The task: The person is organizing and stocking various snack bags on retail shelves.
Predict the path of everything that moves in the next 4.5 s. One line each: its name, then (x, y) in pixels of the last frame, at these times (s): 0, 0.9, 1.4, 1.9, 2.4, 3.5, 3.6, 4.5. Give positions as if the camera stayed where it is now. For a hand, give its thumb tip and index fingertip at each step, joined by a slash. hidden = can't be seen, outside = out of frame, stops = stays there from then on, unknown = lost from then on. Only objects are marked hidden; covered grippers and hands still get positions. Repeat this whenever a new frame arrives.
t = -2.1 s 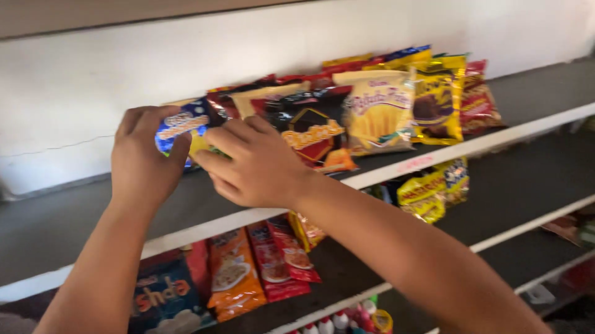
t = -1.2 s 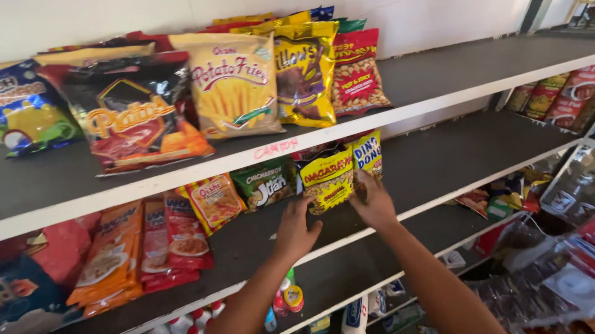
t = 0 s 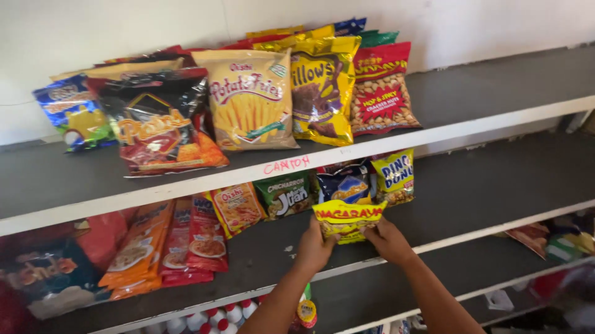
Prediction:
yellow Nagaraya cracker nuts bag: (349, 221) (139, 221) outside (10, 98) (58, 111) (44, 105) stops
dark blue Piattos chips bag: (345, 184) (345, 184) (345, 184) (345, 184) (345, 184) (345, 184) (345, 184) (334, 194)
left hand: (338, 235)/(323, 216) (121, 259)/(29, 261) outside (15, 121)/(8, 105) (47, 131)/(53, 100) outside (38, 236)/(28, 219) (330, 246)/(322, 209)
right hand: (363, 230)/(363, 222) (199, 236)/(211, 188) outside (37, 119)/(11, 79) (67, 136)/(73, 128) (12, 205)/outside (86, 228)/(70, 221) (349, 219)/(351, 210)

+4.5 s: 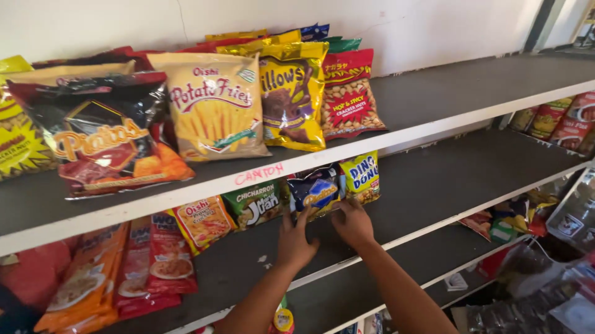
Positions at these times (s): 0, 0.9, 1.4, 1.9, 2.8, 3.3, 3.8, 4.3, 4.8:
dark blue Piattos chips bag: (316, 192) (305, 207) (269, 237) (126, 263) outside (5, 135) outside outside outside
left hand: (319, 243)/(308, 207) (302, 223)/(290, 210) (256, 259)/(230, 235) (68, 318)/(9, 293) outside outside outside outside (276, 242)/(281, 225)
right hand: (334, 215)/(335, 206) (324, 222)/(329, 201) (299, 255)/(300, 233) (168, 304)/(180, 255) outside (6, 162)/outside outside (5, 227)/outside (322, 200)/(321, 190)

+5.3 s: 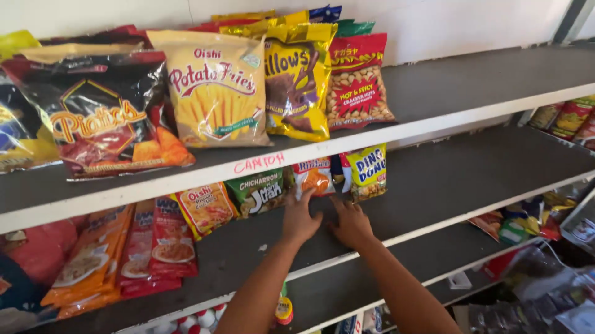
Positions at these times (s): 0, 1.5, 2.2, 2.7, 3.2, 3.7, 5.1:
red and white Rinbee cheese sticks bag: (313, 178) (245, 250) outside outside outside outside outside
left hand: (320, 213)/(311, 187) (200, 282)/(167, 241) outside outside outside outside (211, 226)/(203, 220)
right hand: (328, 224)/(334, 194) (254, 255)/(255, 231) outside outside outside outside (245, 248)/(243, 217)

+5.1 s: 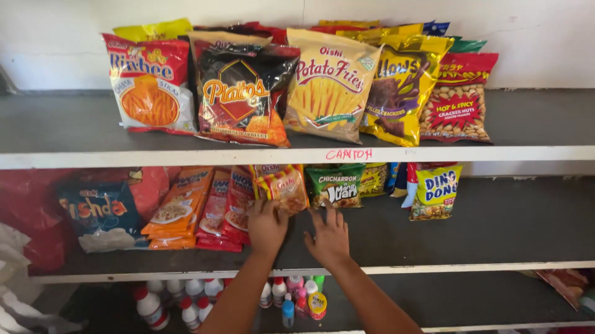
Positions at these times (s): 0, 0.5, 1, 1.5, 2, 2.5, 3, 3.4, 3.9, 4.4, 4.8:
striped Oishi prawn crackers bag: (281, 188) (298, 197) (296, 207) (283, 228) (101, 121) outside (47, 47) (90, 67) (92, 57) (71, 57) (71, 57)
left hand: (283, 208)/(278, 201) (276, 210)/(277, 204) (274, 228)/(277, 218) (245, 254)/(255, 242) (8, 130)/outside outside (50, 59)/(42, 45) (79, 80)/(88, 72) (103, 97)/(86, 58) (59, 80)/(56, 56) (40, 146)/(20, 145)
right hand: (307, 236)/(311, 207) (304, 234)/(317, 198) (302, 232)/(309, 203) (281, 258)/(289, 230) (140, 196)/(111, 152) (21, 57)/(6, 27) (60, 93)/(72, 86) (84, 109)/(100, 100) (92, 109)/(108, 96) outside (92, 198)/(60, 176)

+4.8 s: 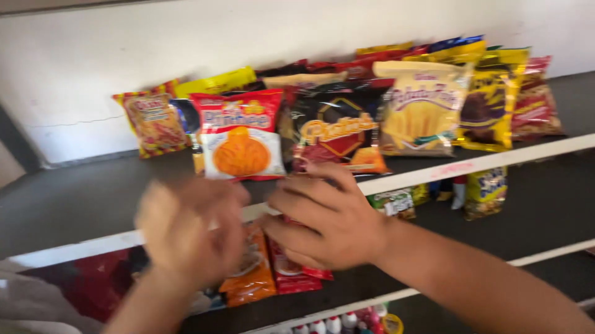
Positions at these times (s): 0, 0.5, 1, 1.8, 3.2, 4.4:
striped Oishi prawn crackers bag: (326, 207) (326, 207) (329, 206) (359, 222) (201, 152) (132, 122)
left hand: (228, 197)/(229, 198) (376, 237)/(363, 215) (348, 225)/(332, 207) (350, 235)/(348, 244) (165, 192)/(148, 189) (103, 128)/(105, 128)
right hand: (283, 239)/(265, 222) (395, 246)/(388, 228) (397, 256)/(392, 228) (391, 245)/(401, 206) (266, 205)/(242, 174) (167, 153)/(171, 140)

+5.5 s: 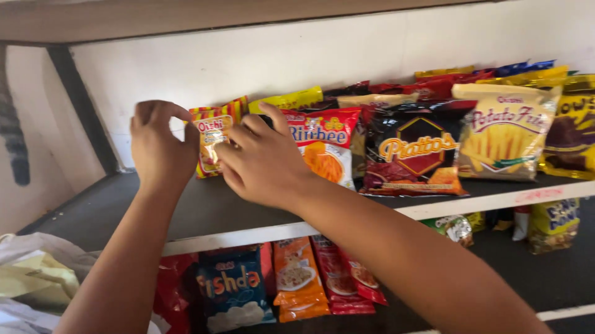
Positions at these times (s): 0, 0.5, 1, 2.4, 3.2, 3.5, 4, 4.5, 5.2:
brown Mang Juan chicharron bag: (373, 217) (373, 217) (374, 218) (373, 212) (370, 274) (306, 212) (198, 131) (221, 155) (208, 152)
left hand: (191, 132)/(185, 121) (418, 305)/(428, 314) (416, 262)/(397, 238) (415, 245)/(398, 237) outside/(398, 319) (292, 284)/(300, 275) (161, 155)/(164, 149) (194, 157)/(190, 156) (191, 166)/(186, 165)
right hand: (224, 163)/(226, 155) (417, 297)/(407, 278) (448, 279)/(438, 259) (424, 255)/(417, 231) (421, 323)/(430, 296) (368, 276)/(362, 253) (224, 176)/(194, 135) (236, 174)/(223, 162) (213, 171)/(204, 160)

